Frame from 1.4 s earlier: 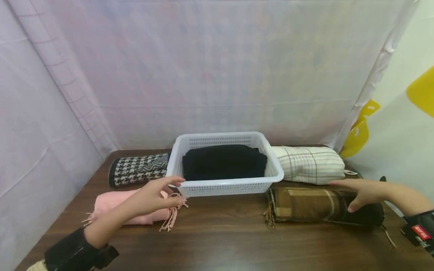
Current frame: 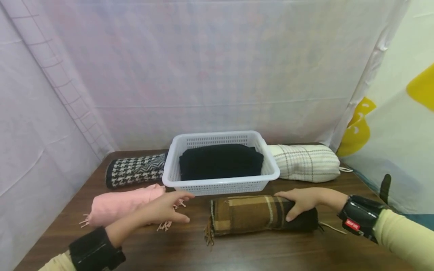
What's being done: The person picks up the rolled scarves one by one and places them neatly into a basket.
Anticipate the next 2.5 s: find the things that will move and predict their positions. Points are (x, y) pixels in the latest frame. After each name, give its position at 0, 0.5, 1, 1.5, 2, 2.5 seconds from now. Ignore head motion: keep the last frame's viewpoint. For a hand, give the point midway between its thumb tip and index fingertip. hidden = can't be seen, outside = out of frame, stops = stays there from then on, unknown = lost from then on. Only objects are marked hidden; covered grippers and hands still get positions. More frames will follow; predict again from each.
brown plaid rolled scarf: (263, 214) (222, 220) (223, 220) (224, 220) (223, 219) (222, 211)
left hand: (191, 207) (195, 217) (187, 222) (187, 222) (185, 219) (182, 208)
right hand: (276, 206) (240, 210) (253, 212) (255, 213) (256, 212) (257, 201)

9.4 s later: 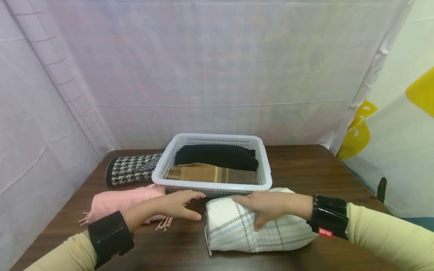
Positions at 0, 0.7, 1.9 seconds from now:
white checked rolled scarf: (260, 222) (232, 225) (233, 224)
left hand: (201, 205) (201, 214) (196, 215)
right hand: (241, 213) (216, 214) (264, 216)

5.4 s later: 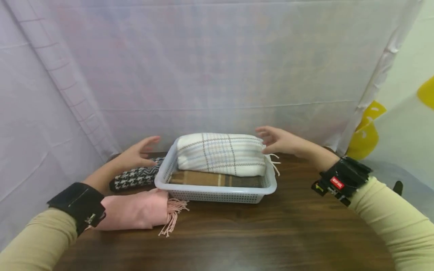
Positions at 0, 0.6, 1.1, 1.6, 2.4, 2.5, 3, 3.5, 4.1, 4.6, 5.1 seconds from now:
pink fringed rolled scarf: (132, 210) (130, 210) (129, 213) (138, 219) (192, 229) (200, 229) (233, 232) (234, 231) (232, 231) (231, 231) (231, 227)
left hand: (159, 150) (135, 201) (135, 210) (143, 215) (197, 220) (205, 220) (232, 224) (227, 225) (209, 229) (208, 230) (207, 225)
right hand: (256, 142) (252, 213) (258, 216) (259, 216) (253, 216) (254, 216) (253, 217) (244, 224) (254, 226) stops

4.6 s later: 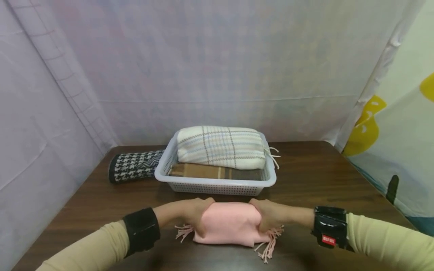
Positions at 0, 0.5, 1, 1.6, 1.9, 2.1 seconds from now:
pink fringed rolled scarf: (231, 223) (231, 219) (229, 213) (226, 176) (225, 158) (223, 160)
left hand: (208, 222) (207, 217) (204, 209) (200, 165) (198, 149) (198, 150)
right hand: (256, 219) (257, 218) (255, 209) (253, 171) (249, 151) (246, 151)

